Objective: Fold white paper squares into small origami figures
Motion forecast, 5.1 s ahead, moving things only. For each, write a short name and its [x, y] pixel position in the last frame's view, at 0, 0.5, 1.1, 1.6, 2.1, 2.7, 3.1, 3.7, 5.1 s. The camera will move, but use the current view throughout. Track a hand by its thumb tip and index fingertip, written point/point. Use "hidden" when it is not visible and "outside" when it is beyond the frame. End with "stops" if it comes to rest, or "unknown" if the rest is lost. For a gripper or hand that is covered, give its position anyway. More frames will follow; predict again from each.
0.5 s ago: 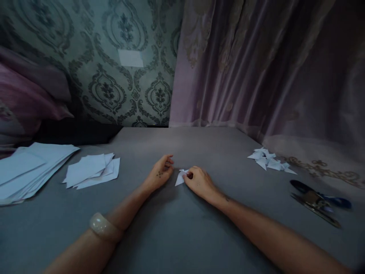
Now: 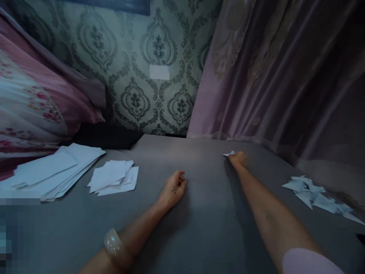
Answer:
small white origami figure: [220, 172] [231, 156] stops
white paper square: [108, 174] [108, 174] [108, 174] [108, 174] [112, 174] [200, 238] [224, 249] [204, 213] [208, 203]
left hand: [184, 182]/[186, 174] [179, 178]/[181, 173] [169, 226]/[175, 214] [119, 181]/[110, 168] [113, 164]/[112, 165] [203, 252]/[198, 228] [224, 259]/[210, 229] [188, 218]/[199, 209] [210, 215]/[206, 211]

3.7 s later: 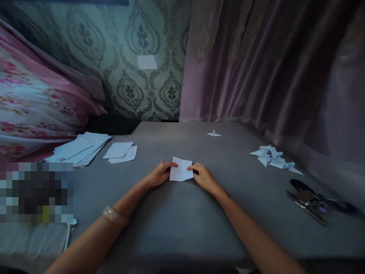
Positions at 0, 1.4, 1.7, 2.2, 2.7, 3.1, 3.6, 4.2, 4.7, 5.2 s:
white paper square: [182, 170] [186, 163] [184, 166] [184, 168] [179, 159] [181, 166] stops
left hand: [170, 172]/[178, 167] [185, 170]/[184, 169] [184, 169]/[184, 170] [184, 174]/[186, 169] [178, 158]/[177, 158] [173, 168]/[178, 162] [176, 165]/[175, 168] [180, 169]/[181, 170] [176, 171]/[177, 172] [174, 165]/[174, 169]
right hand: [193, 173]/[186, 169] [194, 165]/[189, 161] [192, 163]/[190, 158] [193, 165]/[192, 163] [195, 162]/[192, 153] [187, 171]/[183, 170] [185, 165]/[187, 168] [190, 167]/[181, 160] [183, 169]/[180, 171] [183, 165]/[183, 169]

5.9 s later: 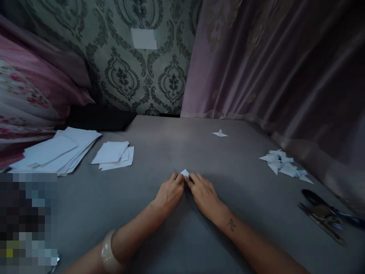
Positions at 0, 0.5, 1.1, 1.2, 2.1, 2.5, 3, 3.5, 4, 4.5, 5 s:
white paper square: [185, 174] [184, 174] [186, 170] [188, 172] [190, 180] [186, 178] [187, 184] [186, 181] [183, 181] [190, 181] [181, 168]
left hand: [181, 184]/[183, 183] [179, 180]/[177, 181] [180, 174]/[185, 173] [182, 176]/[188, 173] [188, 177]/[187, 175] [185, 169]/[184, 169] [186, 174]/[187, 170] [190, 180]/[186, 174] [188, 178]/[185, 176] [191, 183]/[194, 185] [181, 165]/[186, 165]
right hand: [191, 185]/[183, 179] [200, 185]/[190, 180] [190, 173]/[189, 170] [192, 172]/[190, 172] [193, 172]/[191, 177] [197, 167]/[192, 174] [193, 176]/[190, 180] [188, 178]/[189, 177] [190, 179]/[190, 168] [193, 173]/[197, 163] [192, 177]/[189, 168]

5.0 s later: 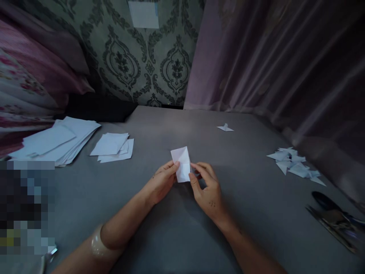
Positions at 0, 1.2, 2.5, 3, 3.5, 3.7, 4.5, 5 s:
white paper square: [181, 164] [173, 169] [173, 165] [173, 165] [173, 165] [174, 165] [175, 165] [178, 165]
left hand: [182, 162]/[187, 162] [173, 165]/[164, 153] [174, 178]/[173, 181] [174, 172]/[172, 174] [175, 172]/[172, 173] [174, 173]/[172, 173] [166, 174]/[173, 175] [175, 172]/[177, 161]
right hand: [193, 175]/[191, 165] [193, 181]/[183, 174] [188, 177]/[185, 178] [188, 175]/[186, 177] [187, 174]/[188, 176] [191, 174]/[189, 174] [190, 184]/[177, 176] [190, 185]/[177, 179]

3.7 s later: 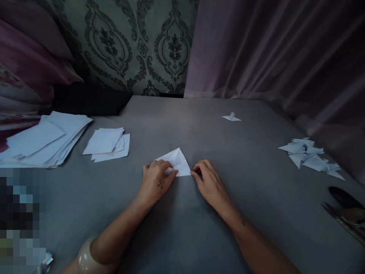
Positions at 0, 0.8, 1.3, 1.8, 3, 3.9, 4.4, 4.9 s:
white paper square: [175, 162] [176, 162] [179, 163] [180, 162] [181, 159] [180, 161] [181, 159] [185, 160]
left hand: [176, 171]/[173, 171] [166, 173]/[175, 174] [176, 171]/[178, 159] [180, 179]/[186, 179] [172, 167]/[176, 159] [179, 169]/[180, 169] [168, 165]/[166, 150] [180, 172]/[184, 171]
right hand: [194, 172]/[193, 172] [193, 184]/[179, 175] [194, 185]/[179, 179] [202, 181]/[189, 180] [191, 171]/[185, 170] [192, 172]/[191, 173] [192, 177]/[182, 172] [196, 181]/[183, 176]

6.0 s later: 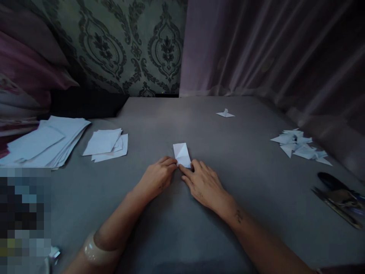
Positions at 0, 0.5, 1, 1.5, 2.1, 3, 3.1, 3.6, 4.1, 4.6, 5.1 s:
white paper square: [182, 155] [182, 155] [178, 155] [179, 162] [180, 163] [178, 161] [178, 161] [179, 159] [180, 159] [180, 158] [182, 156]
left hand: [171, 170]/[178, 170] [174, 169]/[182, 169] [173, 164]/[180, 155] [182, 175]/[179, 171] [179, 178]/[175, 178] [175, 172]/[177, 170] [171, 170]/[176, 164] [180, 170]/[180, 170] [181, 177]/[189, 170] [179, 174]/[189, 169] [175, 168]/[179, 165]
right hand: [184, 177]/[179, 166] [191, 164]/[192, 162] [191, 165]/[186, 166] [189, 169]/[188, 170] [190, 169]/[188, 169] [191, 170]/[184, 170] [191, 172]/[183, 172] [194, 177]/[183, 175] [205, 174]/[191, 172] [193, 166]/[190, 162] [196, 166]/[188, 165]

